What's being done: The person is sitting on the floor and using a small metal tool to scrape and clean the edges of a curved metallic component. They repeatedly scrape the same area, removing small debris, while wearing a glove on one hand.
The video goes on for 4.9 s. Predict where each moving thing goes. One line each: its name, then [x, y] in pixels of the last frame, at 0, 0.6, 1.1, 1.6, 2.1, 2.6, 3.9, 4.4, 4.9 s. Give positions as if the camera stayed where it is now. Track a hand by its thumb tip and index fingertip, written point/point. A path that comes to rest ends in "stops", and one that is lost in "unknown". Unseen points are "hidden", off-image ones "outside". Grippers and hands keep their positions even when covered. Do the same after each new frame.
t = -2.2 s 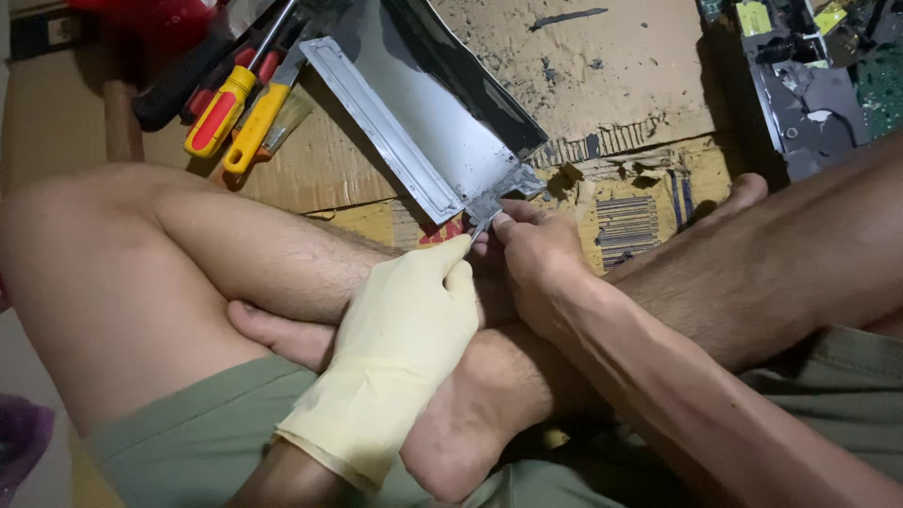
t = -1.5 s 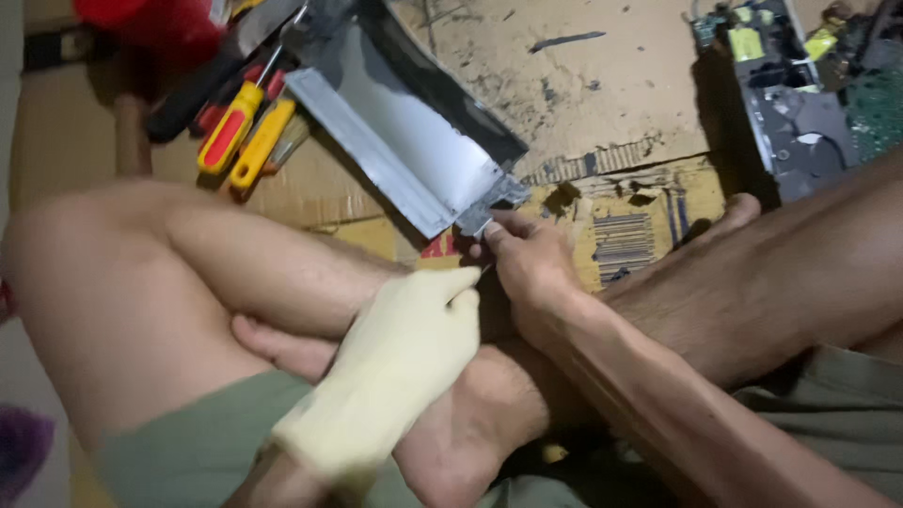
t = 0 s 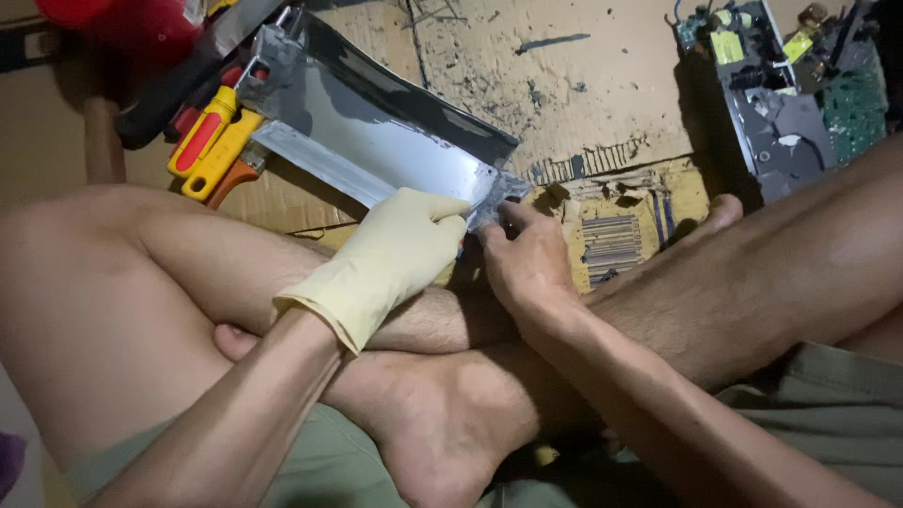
small metal scraping tool: [473, 210] [478, 204] [463, 214] [469, 212] [481, 197] [495, 186] [484, 182] stops
left hand: [454, 218]/[477, 219] [461, 226]/[483, 231] [463, 230]/[468, 211] [447, 222]/[471, 217] [463, 227]/[464, 235] [469, 222]/[466, 217] [478, 196]/[485, 196] [467, 222]/[470, 212] [483, 195]/[490, 195]
right hand: [489, 223]/[501, 206] [491, 223]/[502, 202] [511, 206]/[529, 211] [506, 191]/[519, 178] [499, 193]/[520, 182] stops

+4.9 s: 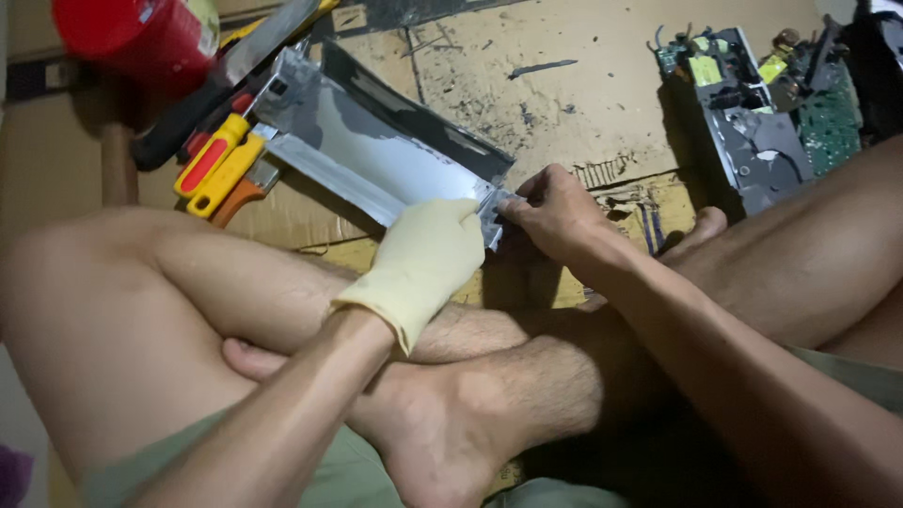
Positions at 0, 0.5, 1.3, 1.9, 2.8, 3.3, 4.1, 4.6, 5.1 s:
small metal scraping tool: [483, 205] [478, 212] [480, 203] [477, 205] [473, 243] [475, 240] [478, 230] [475, 239] [479, 239]
left hand: [478, 211]/[485, 212] [462, 223]/[482, 221] [457, 225]/[472, 225] [454, 230]/[471, 231] [451, 272]/[469, 262] [458, 279]/[470, 267] [462, 261]/[480, 246] [457, 270]/[476, 255] [458, 277]/[478, 249]
right hand: [498, 211]/[520, 200] [501, 210]/[520, 198] [501, 211]/[522, 197] [496, 214]/[518, 201] [463, 254]/[474, 241] [483, 255]/[492, 237] [488, 255]/[498, 238] [483, 254]/[491, 233] [484, 242]/[480, 234]

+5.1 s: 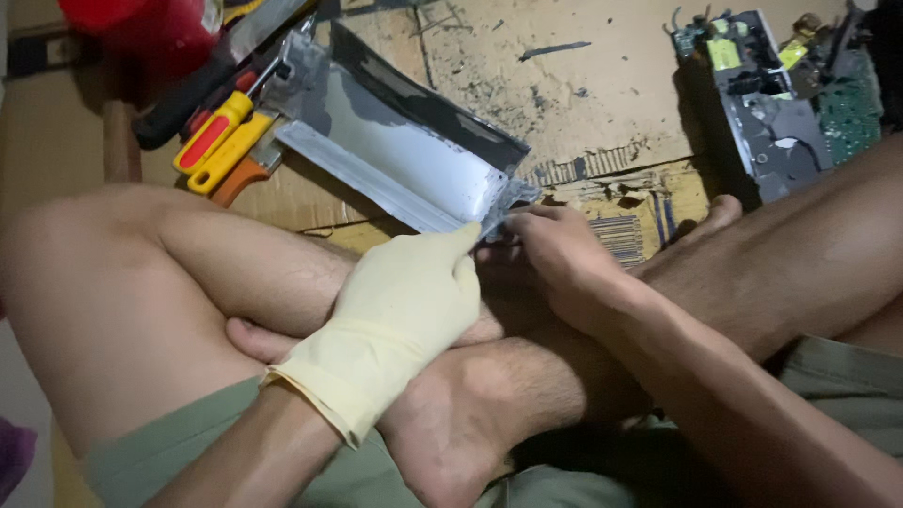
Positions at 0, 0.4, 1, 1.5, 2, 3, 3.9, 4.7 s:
curved metal component: [402, 135] [396, 139] [396, 135] [397, 134] [390, 131] [387, 135] stops
small metal scraping tool: [485, 223] [488, 244] [492, 243] [496, 242] [489, 244] hidden hidden hidden
left hand: [464, 261]/[484, 234] [468, 286]/[476, 262] [475, 286]/[487, 254] [475, 287]/[484, 269] [472, 291]/[488, 269] [480, 284]/[491, 253] stops
right hand: [491, 226]/[485, 219] [510, 228]/[495, 221] [513, 227]/[497, 224] [510, 229]/[498, 224] [511, 226]/[504, 217] [504, 224]/[500, 213] stops

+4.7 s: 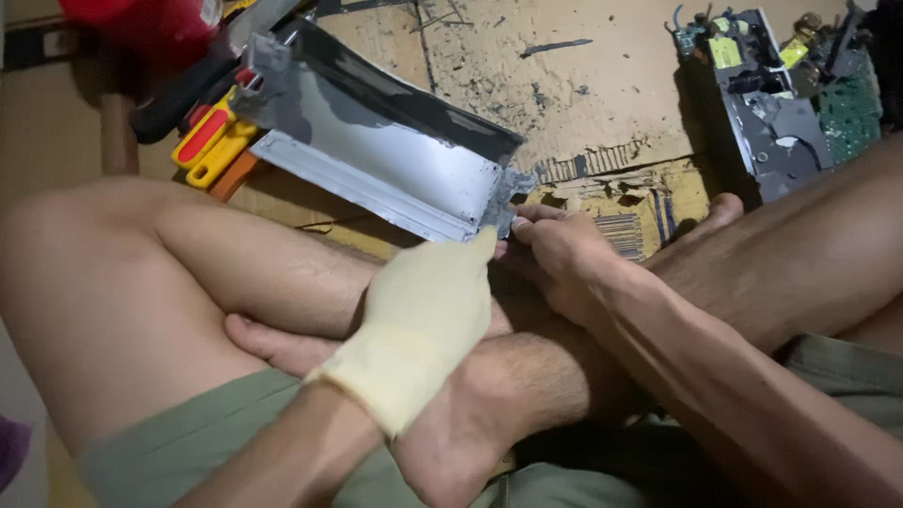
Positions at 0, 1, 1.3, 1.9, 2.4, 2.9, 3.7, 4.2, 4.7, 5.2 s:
curved metal component: [384, 133] [377, 143] [380, 134] [381, 138] [378, 138] [384, 133] [444, 113] [446, 109] [438, 107] [443, 101]
small metal scraping tool: hidden [505, 252] [488, 233] [493, 225] [481, 233] [482, 223] [364, 157] [298, 119] hidden hidden
red plastic tub: [141, 25] [141, 25] [141, 25] [141, 25] [141, 25] [141, 25] [141, 25] [141, 25] outside outside
yellow and red screwdriver: [207, 131] [207, 131] [207, 131] [207, 131] [207, 131] [207, 131] [207, 131] [207, 131] [217, 69] [177, 66]
yellow-handled knife: [222, 155] [222, 155] [222, 155] [222, 155] [222, 155] [222, 155] [222, 155] [222, 155] [248, 86] [193, 72]
orange-handled paintbrush: [238, 171] [238, 171] [238, 171] [238, 171] [238, 171] [238, 171] [238, 171] [238, 171] [238, 171] [217, 126]
large black-handled knife: [206, 71] [206, 71] [206, 71] [206, 71] [206, 71] [206, 71] [206, 71] [206, 71] [220, 24] [173, 24]
red and black pliers: [198, 116] [198, 116] [198, 116] [198, 116] [198, 116] [198, 116] [198, 116] [198, 116] [270, 43] [225, 39]
wooden-handled hammer: [119, 134] [119, 134] [119, 134] [119, 134] [119, 134] [119, 134] [119, 134] [119, 134] [119, 134] [50, 130]
left hand: [476, 282]/[492, 244] [480, 296]/[490, 277] [464, 283]/[471, 267] [460, 284]/[485, 232] [465, 277]/[478, 248] [467, 265]/[477, 253] [279, 153]/[295, 171] [271, 136]/[282, 143] [298, 115]/[211, 89] [238, 86]/[152, 80]
right hand: [510, 221]/[502, 207] [504, 212]/[493, 202] [516, 216]/[496, 219] [514, 205]/[498, 206] [507, 214]/[498, 215] [511, 214]/[494, 212] [543, 210]/[533, 204] stops

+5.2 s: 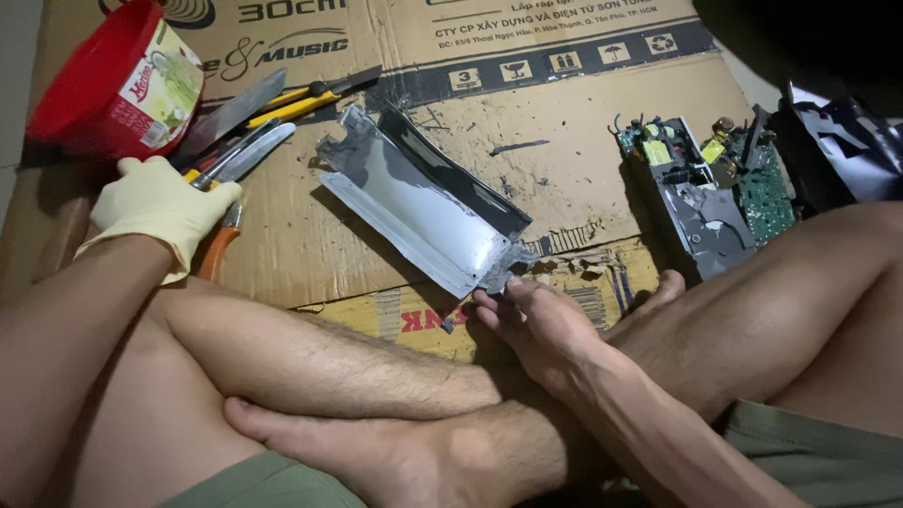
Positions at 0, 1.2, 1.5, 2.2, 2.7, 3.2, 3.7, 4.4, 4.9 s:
curved metal component: [423, 200] [424, 207] [421, 205] [420, 202] [412, 206] stops
small metal scraping tool: hidden [467, 298] [475, 299] [480, 283] [473, 288] [476, 286] [476, 298] [478, 287] [478, 302]
red plastic tub: [120, 87] [157, 163] stops
yellow and red screwdriver: [192, 178] [188, 224] stops
yellow-handled knife: [206, 183] [216, 229] stops
orange-handled paintbrush: [226, 230] [246, 244] stops
large black-handled knife: [190, 141] [196, 187] stops
red and black pliers: [234, 150] [247, 190] stops
yellow utility knife: [299, 103] [312, 159] stops
wooden-handled hammer: [68, 233] [104, 262] stops
left hand: [241, 185]/[162, 180] [451, 330]/[463, 306] [464, 330]/[475, 313] [460, 321]/[471, 299] [454, 330]/[475, 304] [461, 310]/[484, 287] [459, 339]/[473, 315] [461, 326]/[474, 306] [466, 338]/[476, 326]
right hand: [512, 287]/[506, 285] [491, 301]/[499, 279] [486, 303]/[495, 284] [486, 301]/[495, 283] [487, 293]/[497, 277] [491, 292]/[502, 275] [486, 296]/[497, 278] [490, 292]/[501, 275] [477, 290]/[480, 279]

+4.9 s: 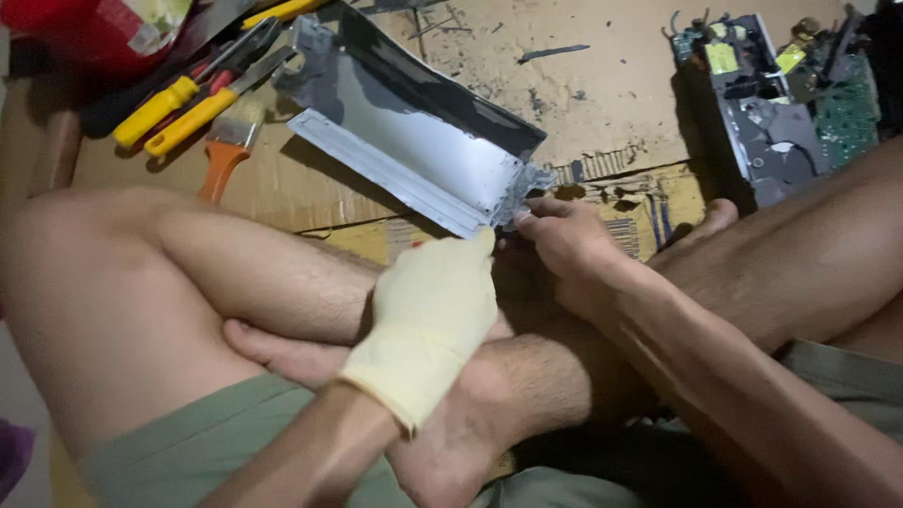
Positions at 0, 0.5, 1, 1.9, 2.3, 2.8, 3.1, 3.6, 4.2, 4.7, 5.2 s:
right hand: [493, 215]/[497, 205] [509, 207]/[507, 195] [496, 212]/[495, 204] [513, 215]/[505, 204] [525, 214]/[512, 204] [521, 215]/[508, 208] [501, 219]/[500, 206] [514, 216]/[502, 207] [503, 220]/[501, 207] [504, 219]/[504, 205] [519, 217]/[508, 208]

